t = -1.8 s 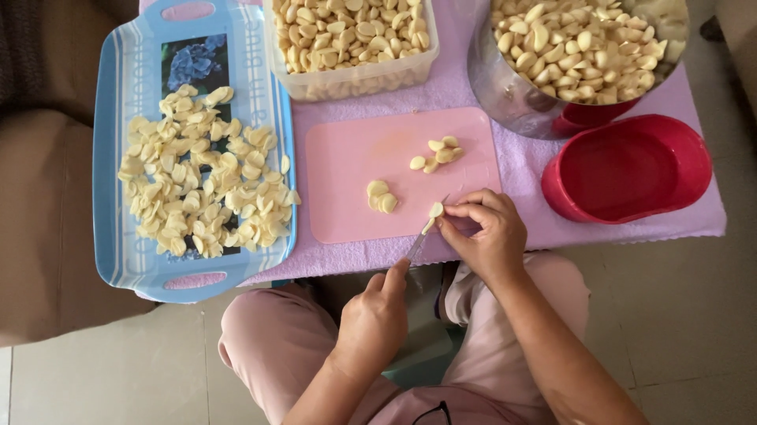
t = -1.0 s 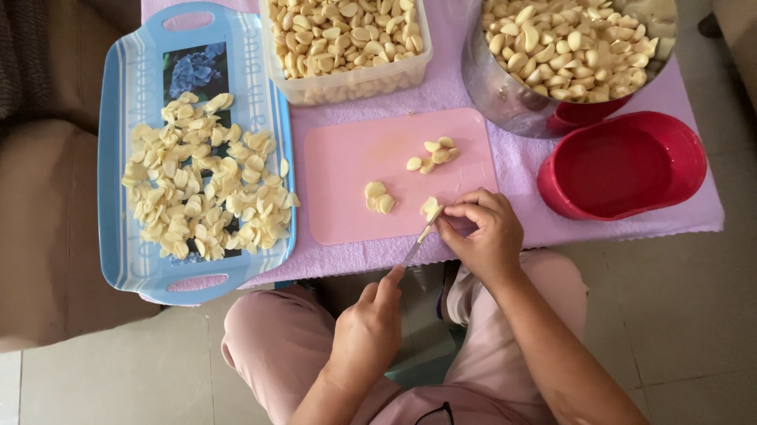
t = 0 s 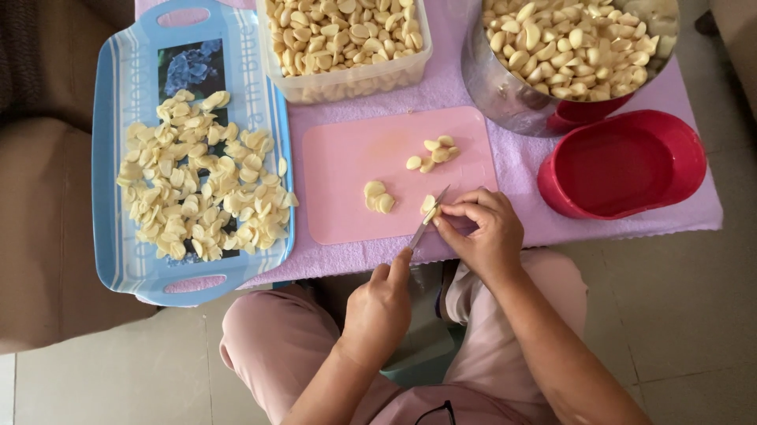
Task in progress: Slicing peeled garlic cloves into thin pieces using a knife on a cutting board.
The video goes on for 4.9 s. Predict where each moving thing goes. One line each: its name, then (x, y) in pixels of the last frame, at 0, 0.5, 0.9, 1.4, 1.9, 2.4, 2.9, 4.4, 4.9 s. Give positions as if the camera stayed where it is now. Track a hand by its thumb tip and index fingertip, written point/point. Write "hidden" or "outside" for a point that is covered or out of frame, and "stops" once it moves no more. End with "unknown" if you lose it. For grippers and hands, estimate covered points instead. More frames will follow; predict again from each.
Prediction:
small paring knife: (418, 236) (413, 247) (410, 253) (412, 249) (418, 233) (417, 244) (409, 254) (417, 247) (412, 251)
left hand: (388, 287)/(403, 251) (395, 288)/(398, 263) (383, 300)/(394, 272) (382, 296)/(397, 263) (392, 277)/(406, 246) (399, 284)/(403, 260) (385, 296)/(392, 271) (394, 288)/(402, 262) (380, 297)/(396, 265)

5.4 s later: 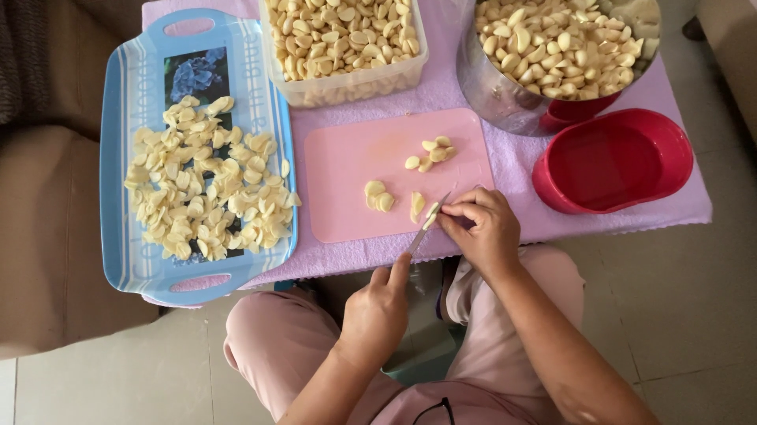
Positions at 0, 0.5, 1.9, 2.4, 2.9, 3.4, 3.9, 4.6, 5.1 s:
left hand: (382, 291)/(402, 255) (399, 271)/(404, 251) (382, 290)/(401, 257) (382, 288)/(400, 256) (395, 273)/(397, 255) (385, 294)/(396, 265) (380, 301)/(397, 265) (384, 300)/(403, 264) (388, 289)/(407, 257)

